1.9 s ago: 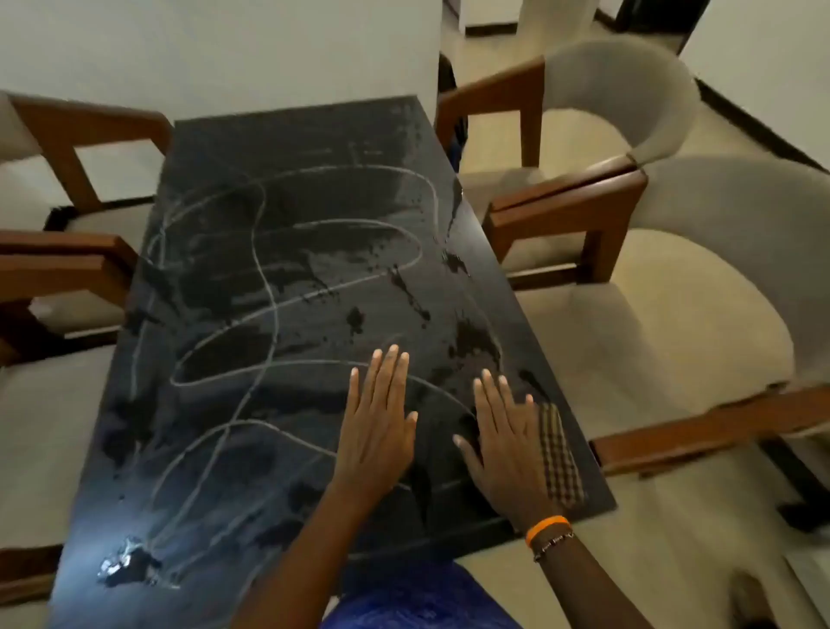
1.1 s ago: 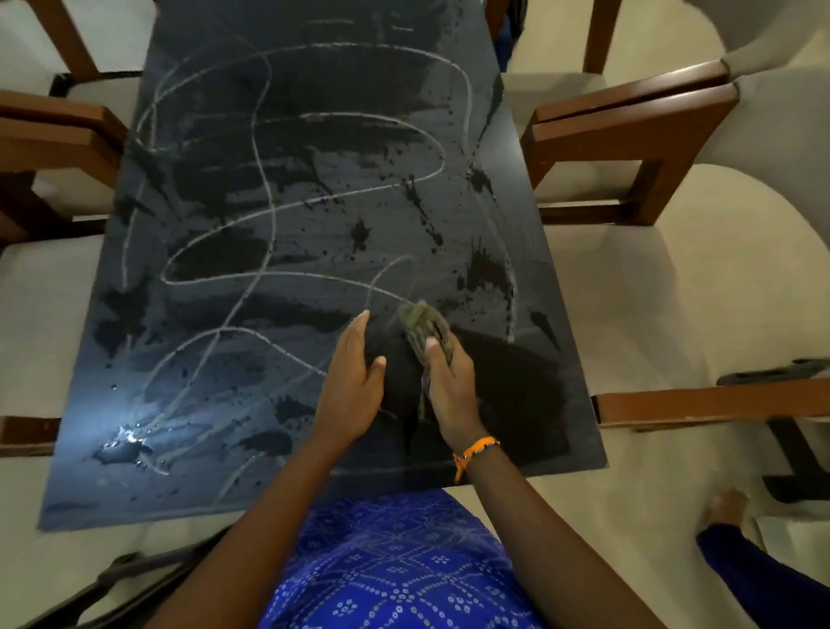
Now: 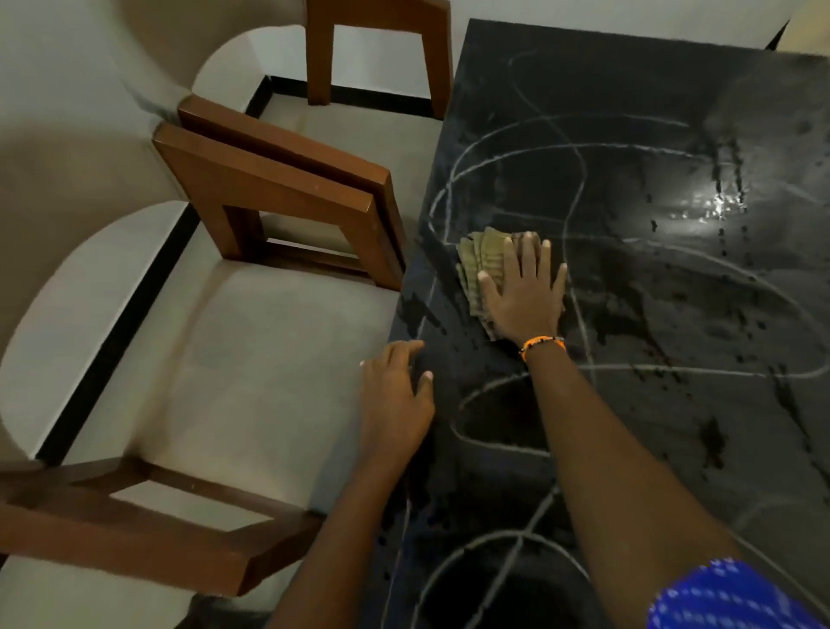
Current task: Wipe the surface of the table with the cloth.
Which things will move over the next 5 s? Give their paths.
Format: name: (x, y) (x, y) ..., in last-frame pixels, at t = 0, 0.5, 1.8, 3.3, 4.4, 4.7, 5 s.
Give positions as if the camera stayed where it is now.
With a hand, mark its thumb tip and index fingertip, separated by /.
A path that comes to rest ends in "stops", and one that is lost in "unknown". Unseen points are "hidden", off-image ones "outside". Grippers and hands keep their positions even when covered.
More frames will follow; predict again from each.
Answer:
green and brown checkered cloth: (501, 278) (449, 247) (764, 278) (732, 295) (588, 298) (444, 272) (444, 237)
left hand: (427, 371)/(421, 342) (448, 338)/(432, 289) (546, 346)/(522, 281) (713, 423)/(695, 337) (524, 358)/(502, 303) (419, 356)/(391, 310) (404, 374)/(377, 336)
right hand: (485, 274)/(512, 244) (431, 269)/(433, 233) (729, 274)/(763, 260) (706, 312)/(701, 272) (554, 305)/(568, 269) (413, 300)/(415, 262) (413, 255)/(416, 216)

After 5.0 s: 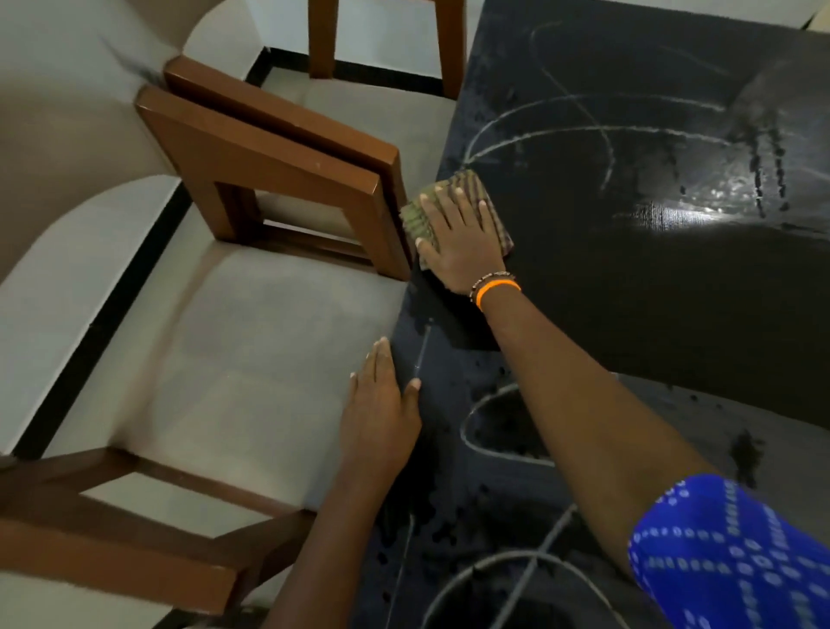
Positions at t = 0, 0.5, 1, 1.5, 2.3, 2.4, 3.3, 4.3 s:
green and brown checkered cloth: (456, 223) (530, 337) (495, 356) (558, 388) (674, 417) (796, 447) outside outside
left hand: (411, 374)/(381, 330) (393, 399)/(379, 360) (362, 409)/(382, 389) (356, 448)/(372, 423) (613, 526)/(618, 501) (705, 568)/(687, 506) outside/(826, 545) outside/(821, 555)
right hand: (422, 242)/(426, 199) (503, 366)/(503, 316) (454, 375)/(473, 328) (529, 417)/(533, 361) (643, 452)/(634, 395) (763, 474)/(756, 415) outside outside

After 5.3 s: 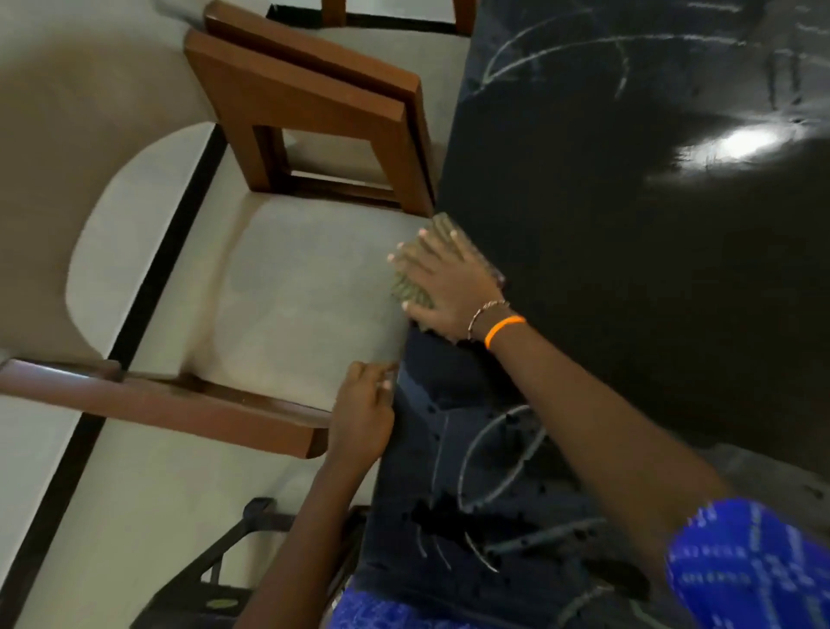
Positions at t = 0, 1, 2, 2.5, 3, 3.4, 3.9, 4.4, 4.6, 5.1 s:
green and brown checkered cloth: (444, 270) (488, 384) (542, 436) (735, 499) (760, 492) outside outside outside outside outside
left hand: (384, 380)/(392, 358) (388, 412)/(400, 394) (420, 471)/(431, 437) outside (783, 521)/(811, 472) (781, 554)/(772, 491) outside/(825, 507) outside outside (767, 626)/(764, 547)
right hand: (407, 303)/(400, 262) (461, 419)/(460, 357) (513, 475)/(503, 413) (666, 493)/(693, 436) (709, 523)/(714, 462) outside outside outside outside outside

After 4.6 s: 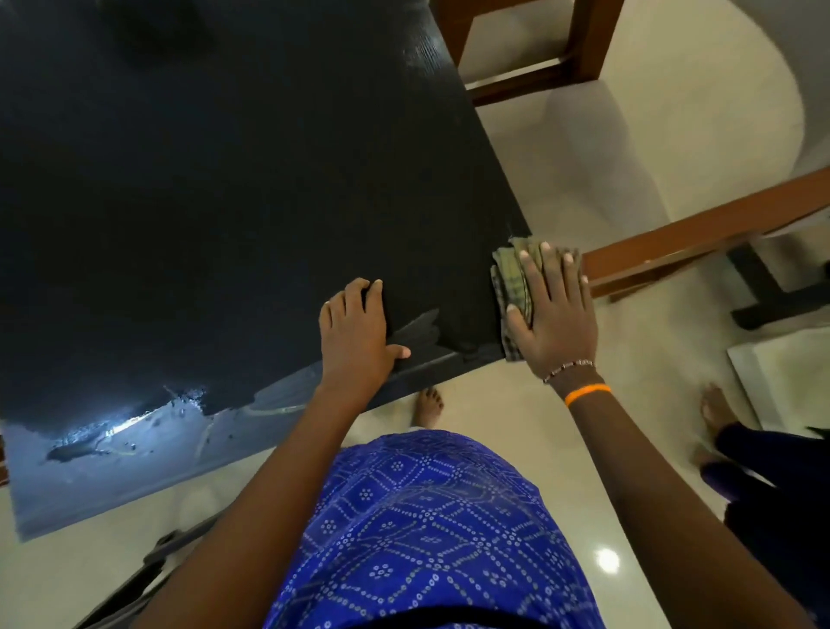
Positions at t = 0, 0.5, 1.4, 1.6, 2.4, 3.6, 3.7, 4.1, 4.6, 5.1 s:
green and brown checkered cloth: (534, 293) (412, 330) (26, 388) (13, 324) (89, 477) (96, 477) (146, 457) (369, 376) (541, 323) (563, 345)
left hand: (406, 340)/(372, 273) (321, 365)/(292, 313) (3, 516)/(7, 486) (10, 524)/(21, 499) (73, 523)/(91, 498) (120, 549)/(135, 533) (150, 531)/(162, 517) (304, 469)/(318, 452) (411, 457)/(424, 449) (415, 441)/(416, 419)
right hand: (511, 306)/(527, 255) (374, 358)/(389, 298) (45, 430)/outside (14, 361)/outside (106, 531)/(52, 498) (125, 505)/(60, 498) (158, 490)/(112, 478) (380, 409)/(328, 388) (533, 357)/(508, 315) (552, 347)/(581, 320)

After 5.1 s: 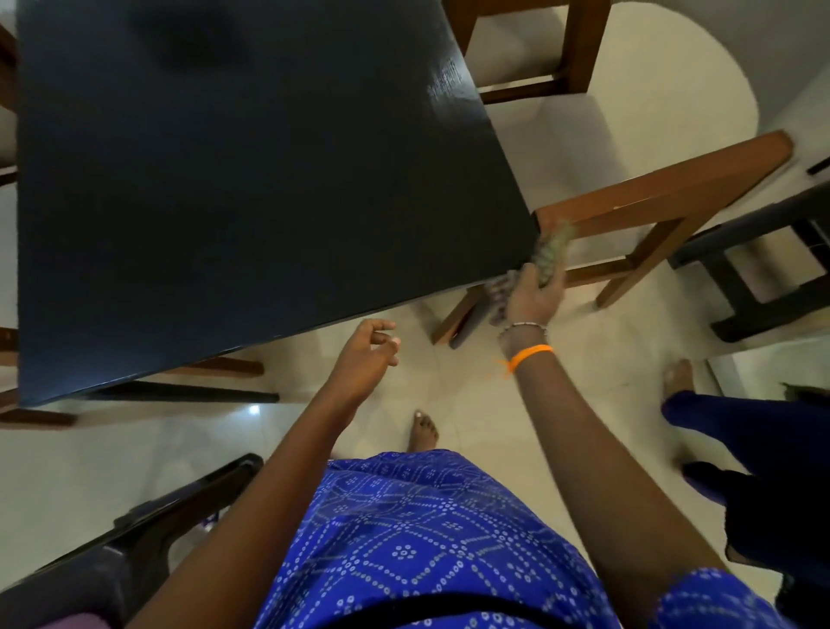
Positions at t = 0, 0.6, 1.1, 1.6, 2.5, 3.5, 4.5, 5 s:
green and brown checkered cloth: (534, 270) (384, 296) (409, 272) (484, 169) (501, 207) (216, 323) (157, 338) outside
left hand: (395, 337)/(398, 323) (324, 309)/(336, 292) (368, 307)/(358, 273) (440, 289)/(404, 216) (429, 287)/(403, 217) (180, 387)/(138, 355) outside outside
right hand: (524, 265)/(552, 252) (387, 321)/(386, 259) (385, 301)/(390, 259) (451, 178)/(461, 141) (479, 220)/(482, 186) (179, 363)/(174, 313) (149, 388)/(118, 324) outside

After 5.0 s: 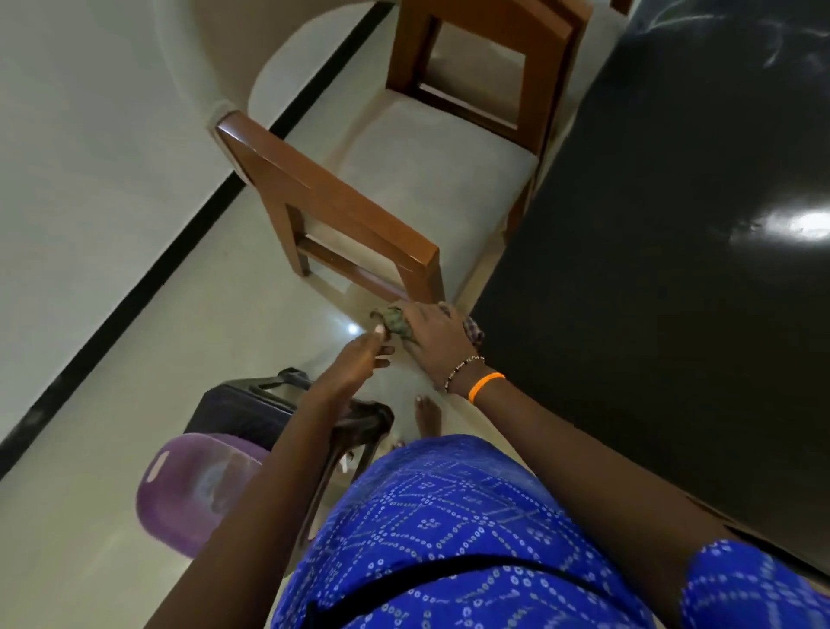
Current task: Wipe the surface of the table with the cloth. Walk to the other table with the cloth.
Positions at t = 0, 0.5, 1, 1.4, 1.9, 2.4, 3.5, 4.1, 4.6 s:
green and brown checkered cloth: (421, 326) (338, 279) (250, 211) (96, 121) outside outside outside outside outside
left hand: (381, 325)/(396, 336) (341, 248)/(350, 250) (225, 188)/(239, 190) (88, 115)/(100, 119) outside outside outside outside outside
right hand: (403, 337)/(397, 308) (321, 283)/(310, 240) (254, 202)/(264, 186) (106, 114)/(97, 80) outside outside outside outside outside

